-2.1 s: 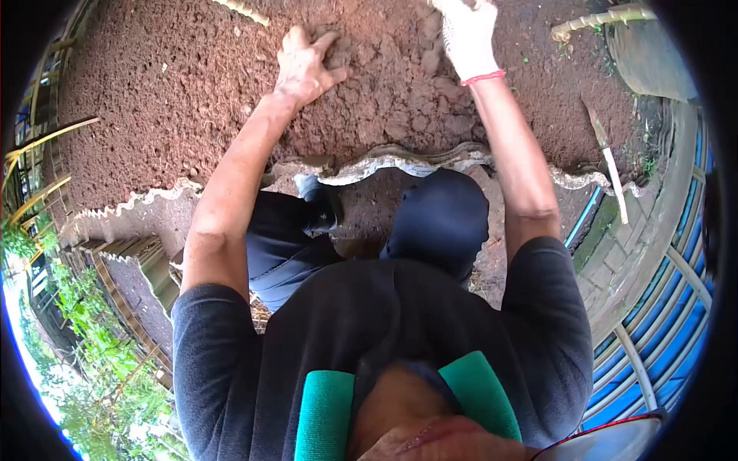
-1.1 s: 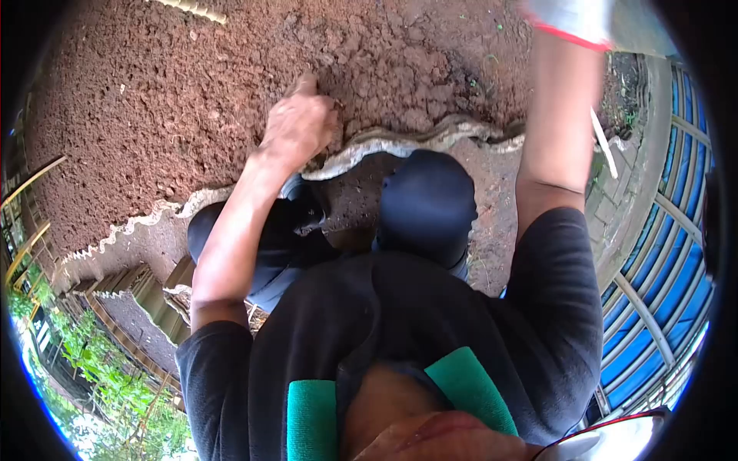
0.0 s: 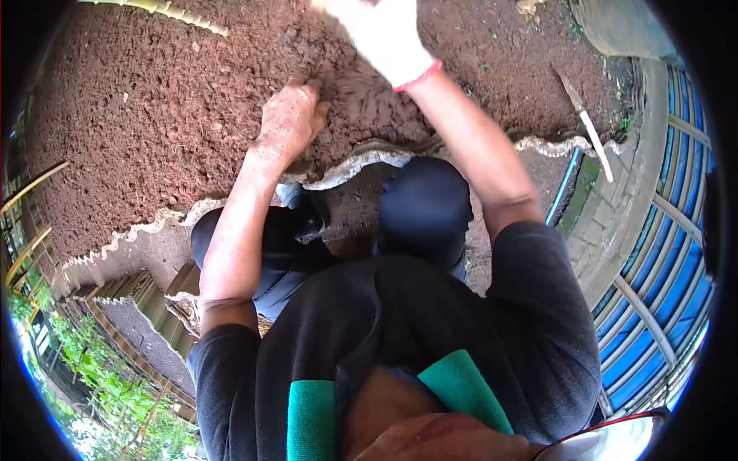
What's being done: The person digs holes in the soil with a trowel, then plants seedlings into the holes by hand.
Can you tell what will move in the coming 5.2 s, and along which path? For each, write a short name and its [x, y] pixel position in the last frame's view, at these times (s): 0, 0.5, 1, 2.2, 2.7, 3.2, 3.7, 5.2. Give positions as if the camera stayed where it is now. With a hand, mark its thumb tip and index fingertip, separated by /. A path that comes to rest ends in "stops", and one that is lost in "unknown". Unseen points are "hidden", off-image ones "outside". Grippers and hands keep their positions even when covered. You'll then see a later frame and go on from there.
small brown hand digging tool: hidden outside hidden hidden outside outside hidden [497, 2]
left hand: [324, 108]/[320, 87] [321, 102]/[315, 85] [305, 91]/[299, 74] [370, 94]/[366, 78] [274, 72]/[271, 69] [326, 90]/[317, 69] [310, 71]/[301, 55] [390, 146]/[396, 112]
right hand: outside [354, 2]/[365, 3] outside outside outside outside unknown

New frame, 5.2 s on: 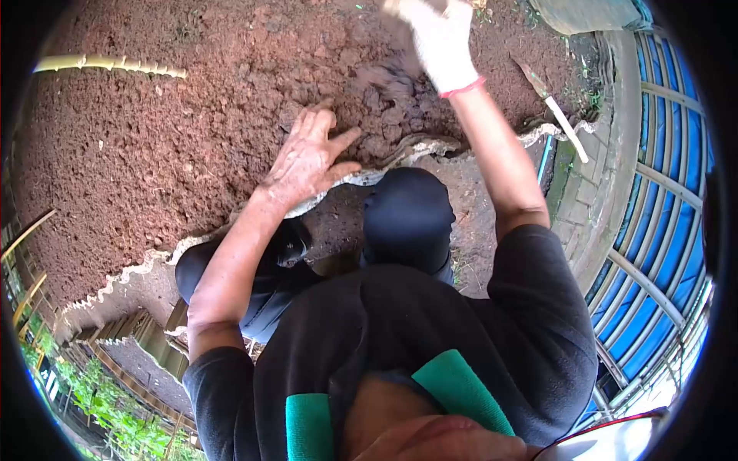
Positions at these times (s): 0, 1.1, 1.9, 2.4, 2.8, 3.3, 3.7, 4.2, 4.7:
small brown hand digging tool: [437, 5] hidden [398, 48] [377, 50] [358, 53] [405, 29] [428, 19] [462, 3] [475, 21]
left hand: [351, 166]/[353, 132] [332, 156]/[336, 128] [302, 124]/[286, 87] [255, 112]/[245, 110] [300, 162]/[285, 131] [268, 109]/[261, 94] [318, 150]/[321, 129] [297, 112]/[286, 85] [268, 112]/[264, 91]
right hand: [401, 2]/[391, 8] [411, 18]/[421, 28] [354, 46]/[355, 51] outside [298, 84]/[294, 79] outside [389, 17]/[392, 17] outside [458, 13]/[453, 12]

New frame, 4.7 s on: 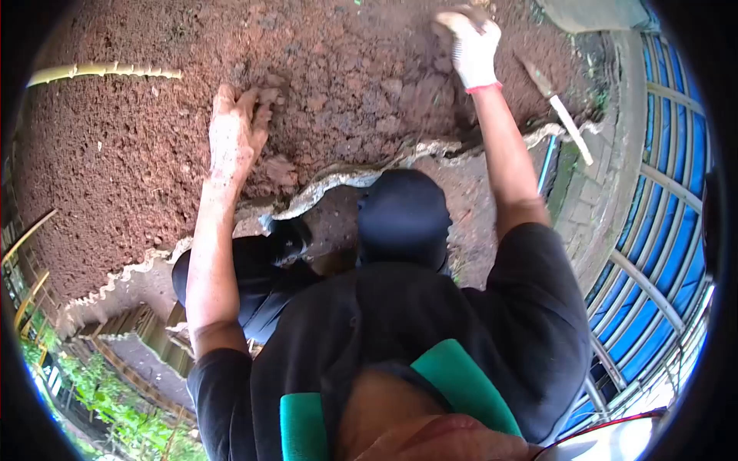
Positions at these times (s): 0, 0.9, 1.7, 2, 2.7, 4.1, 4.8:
small brown hand digging tool: [476, 17] hidden hidden hidden outside hidden [602, 84]
left hand: [263, 112]/[259, 91] [260, 103]/[253, 87] [239, 94]/[232, 83] [244, 96]/[238, 84] [273, 99]/[268, 83] [313, 49]/[313, 35] [317, 91]/[340, 70]

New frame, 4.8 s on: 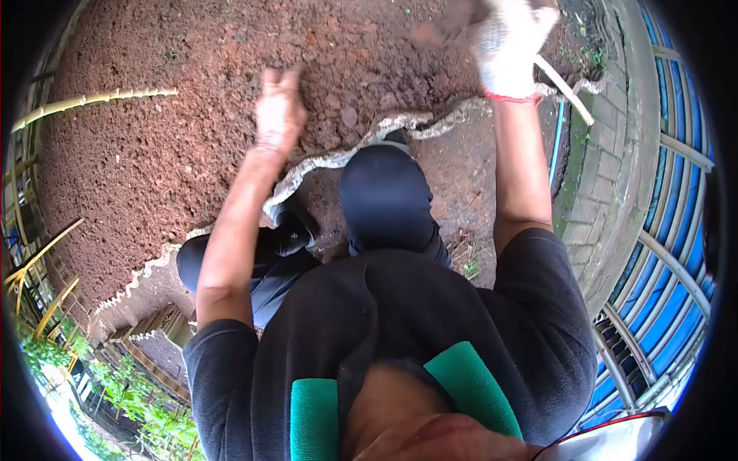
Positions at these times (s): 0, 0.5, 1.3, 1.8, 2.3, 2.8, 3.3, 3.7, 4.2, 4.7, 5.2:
small brown hand digging tool: [540, 5] [371, 25] hidden hidden [471, 22] [467, 26] [486, 15] [263, 68] [286, 56] [309, 45] [384, 52]
left hand: [286, 88]/[302, 66] [288, 93]/[287, 78] [252, 139]/[243, 121] [257, 143]/[256, 128] [371, 71]/[375, 57] [303, 51]/[305, 42] [160, 279]/[150, 288] [237, 191]/[220, 200] [234, 149]/[220, 129] [241, 158]/[239, 144] [316, 129]/[308, 107]
right hand: outside [306, 47]/[312, 54] [254, 23]/[256, 27] outside [437, 15]/[436, 17] [431, 22]/[429, 18] outside [224, 115]/[231, 105] [181, 82]/[187, 86] [272, 36]/[267, 37] [383, 32]/[371, 25]

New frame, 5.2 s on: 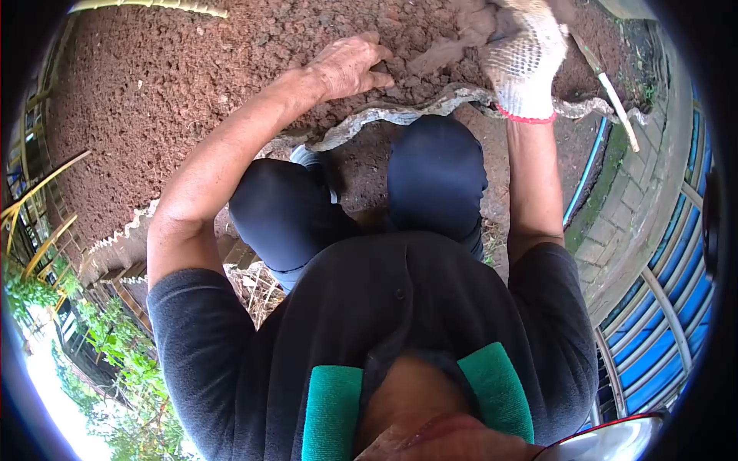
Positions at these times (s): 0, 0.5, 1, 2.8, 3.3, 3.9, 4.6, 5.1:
small brown hand digging tool: [498, 22] [535, 45] [657, 76] hidden hidden hidden hidden outside
left hand: [387, 80]/[380, 57] [355, 73]/[356, 69] [446, 40]/[452, 44] [409, 93]/[406, 54] [408, 93]/[404, 58] [406, 101]/[404, 62] [398, 104]/[385, 64] [417, 95]/[401, 42]
right hand: [503, 4]/outside [498, 29]/[492, 28] unknown

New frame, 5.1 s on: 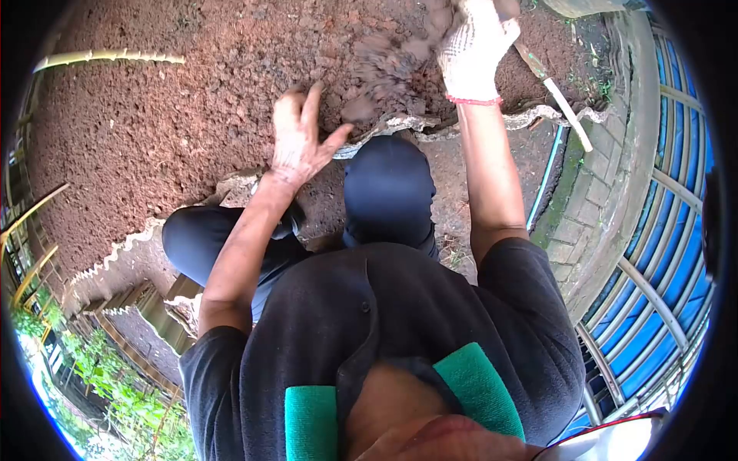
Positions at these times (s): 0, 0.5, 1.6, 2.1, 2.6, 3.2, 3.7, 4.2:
small brown hand digging tool: [505, 9] [592, 9] outside outside hidden hidden hidden hidden
left hand: [350, 129]/[331, 82] [364, 124]/[365, 90] [323, 130]/[311, 97] stops

